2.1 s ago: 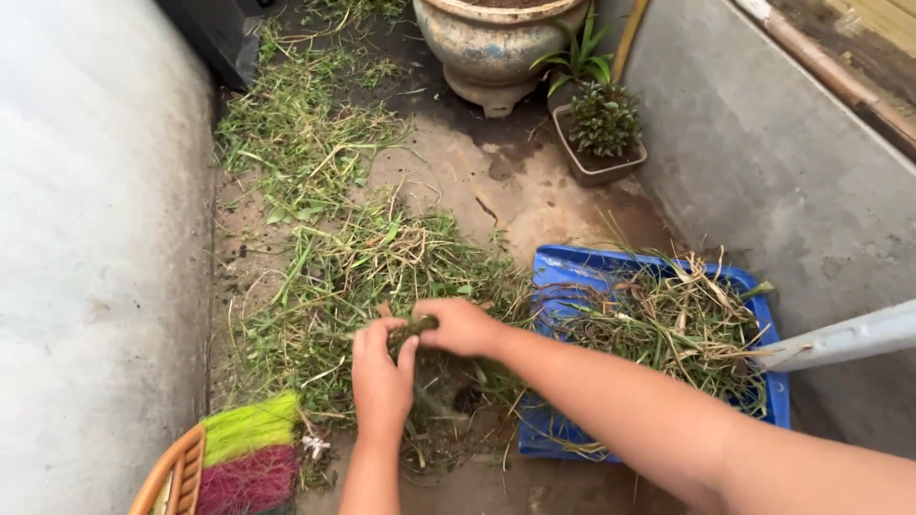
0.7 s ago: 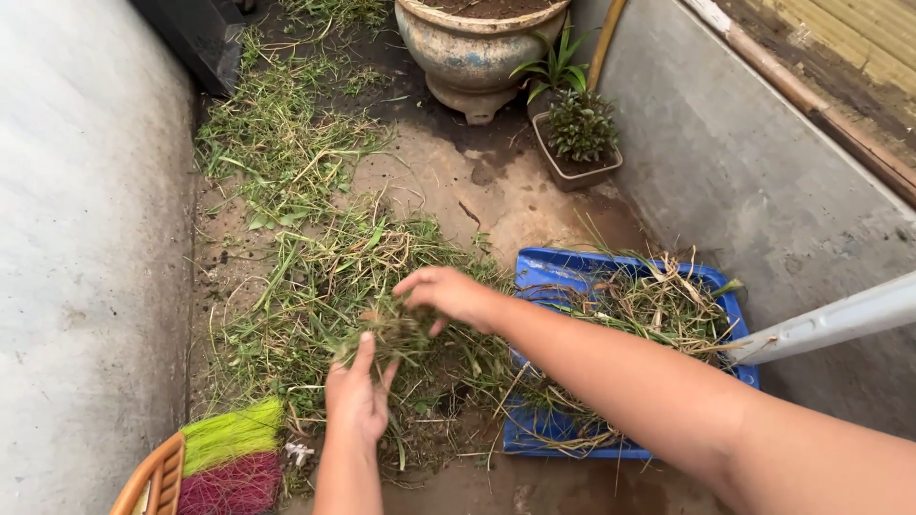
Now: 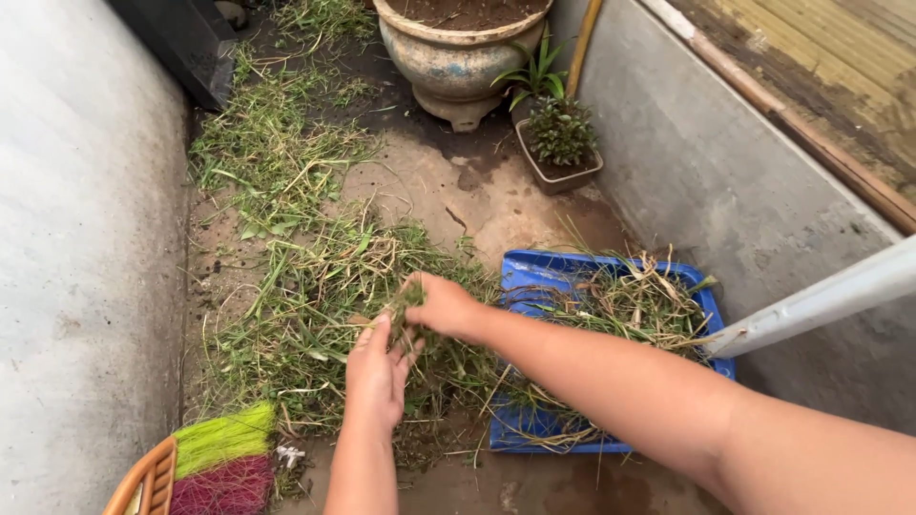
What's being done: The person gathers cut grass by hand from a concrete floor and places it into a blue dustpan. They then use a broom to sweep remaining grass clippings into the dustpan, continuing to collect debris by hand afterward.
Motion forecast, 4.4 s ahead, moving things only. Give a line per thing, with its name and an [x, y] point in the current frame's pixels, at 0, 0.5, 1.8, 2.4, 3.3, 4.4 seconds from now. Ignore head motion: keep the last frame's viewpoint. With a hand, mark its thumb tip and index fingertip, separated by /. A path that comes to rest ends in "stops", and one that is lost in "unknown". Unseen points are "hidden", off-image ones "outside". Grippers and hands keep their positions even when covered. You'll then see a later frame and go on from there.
bunch of cut grass: [402, 315] [575, 320] hidden hidden hidden hidden
bunch of cut grass: hidden hidden [457, 362] [472, 315] [447, 333] [585, 341]
left hand: [389, 317]/[400, 310] [507, 328]/[499, 319] [445, 426]/[431, 387] [429, 401]/[420, 380] [440, 343]/[433, 319] [585, 413]/[574, 361]
right hand: [410, 317]/[402, 306] [558, 325]/[554, 311] [461, 367]/[445, 319] [458, 278]/[449, 290] [448, 355]/[429, 325] [595, 326]/[576, 295]

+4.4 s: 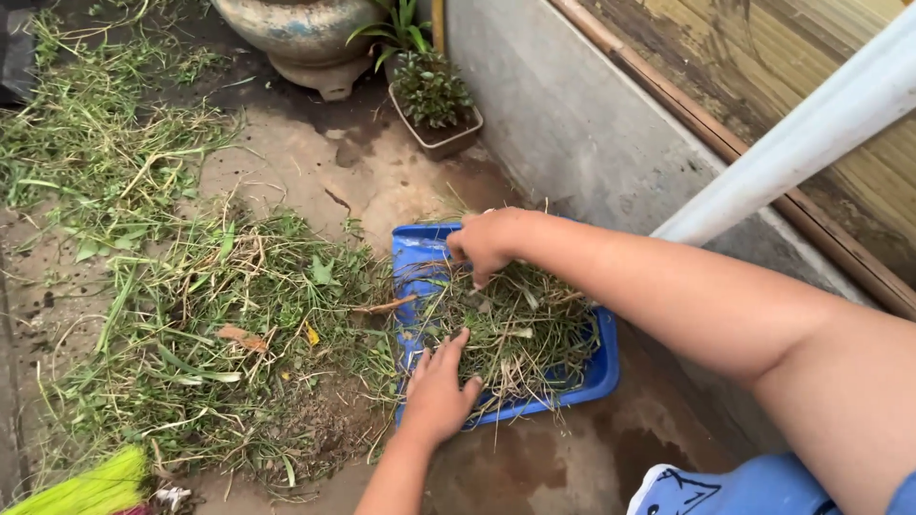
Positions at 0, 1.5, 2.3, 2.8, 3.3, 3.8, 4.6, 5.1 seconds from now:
bunch of cut grass with yellow leaf: [291, 326] [282, 323] [254, 303] [261, 311] [398, 271] [482, 306] [470, 299] [470, 299]
left hand: [479, 379]/[465, 329] [285, 394]/[261, 360] [210, 351]/[213, 365] [254, 317]/[246, 298] [385, 326]/[355, 294] [469, 385]/[452, 334] [345, 340]/[306, 323] [300, 414]/[291, 400]
right hand: [477, 291]/[459, 261] [301, 285]/[291, 297] [274, 265]/[252, 260] [280, 322]/[251, 312] [391, 243]/[373, 226] [466, 301]/[461, 253] [422, 309]/[386, 285] [302, 376]/[275, 335]

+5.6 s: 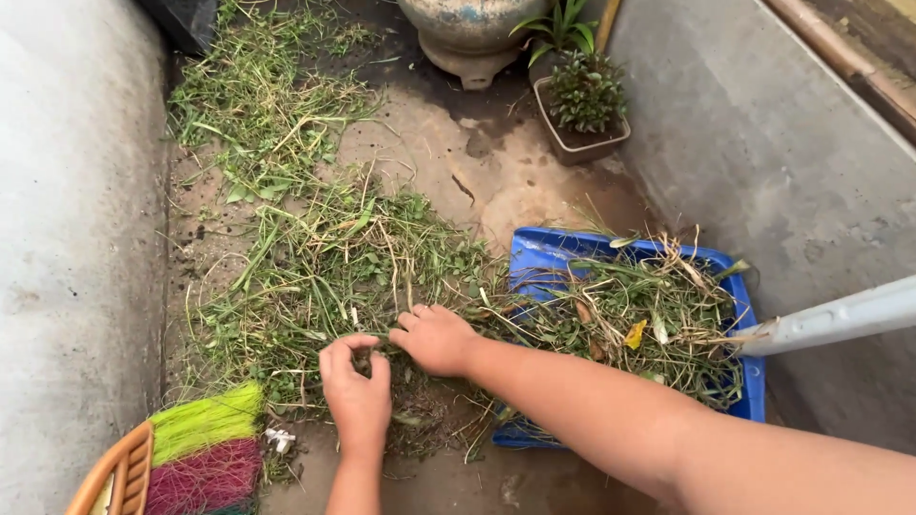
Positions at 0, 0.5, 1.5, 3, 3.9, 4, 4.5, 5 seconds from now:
bunch of cut grass: [379, 308] [375, 329] [402, 295] [593, 252] [605, 334] [609, 342] [593, 346] hidden
left hand: [376, 357]/[376, 344] [370, 384]/[356, 362] [409, 329]/[343, 311] [537, 309]/[543, 316] [581, 397]/[567, 349] [570, 377]/[567, 350] [452, 354]/[443, 324] [391, 398]/[363, 375]
right hand: [415, 347]/[398, 338] [399, 325]/[386, 323] [387, 281]/[381, 264] [596, 238]/[581, 216] [593, 352]/[605, 291] [587, 323]/[596, 292] [582, 297]/[580, 292] [427, 441]/[386, 389]

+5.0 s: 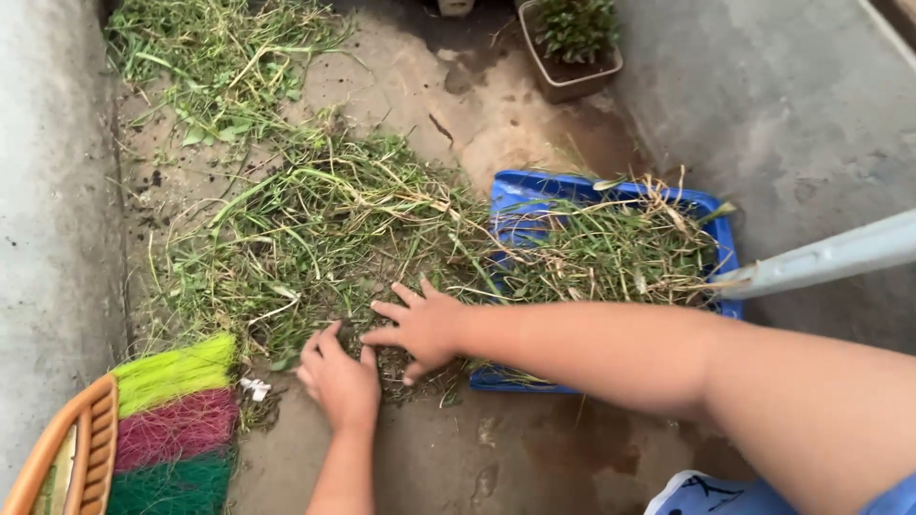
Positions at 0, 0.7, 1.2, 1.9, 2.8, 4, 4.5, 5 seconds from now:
bunch of cut grass: hidden [379, 322] [382, 325] [386, 330] [396, 325] [583, 287] [574, 287] hidden
left hand: [368, 348]/[338, 325] [333, 335]/[326, 326] [404, 373]/[380, 334] [385, 362]/[386, 338] [403, 359]/[373, 336] [594, 330]/[569, 287] [497, 292]/[482, 272] [387, 321]/[353, 286]
right hand: [403, 388]/[361, 339] [406, 290]/[394, 285] [422, 319]/[412, 322] [384, 313]/[378, 304] [424, 311]/[395, 310] [590, 290]/[579, 269] [608, 251]/[585, 247] [424, 253]/[396, 186]

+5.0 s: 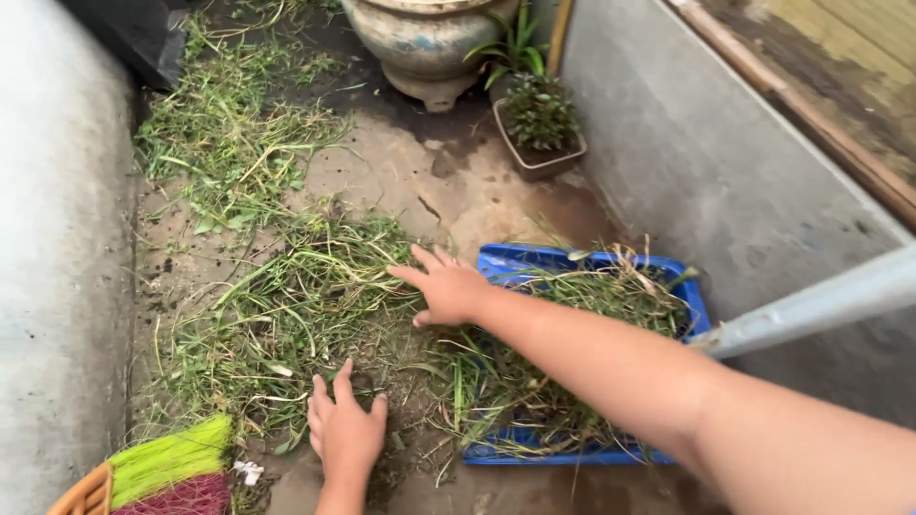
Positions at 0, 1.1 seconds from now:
left hand: [381, 396]/[348, 363] [382, 313]/[375, 304]
right hand: [415, 328]/[387, 267] [415, 290]/[414, 307]

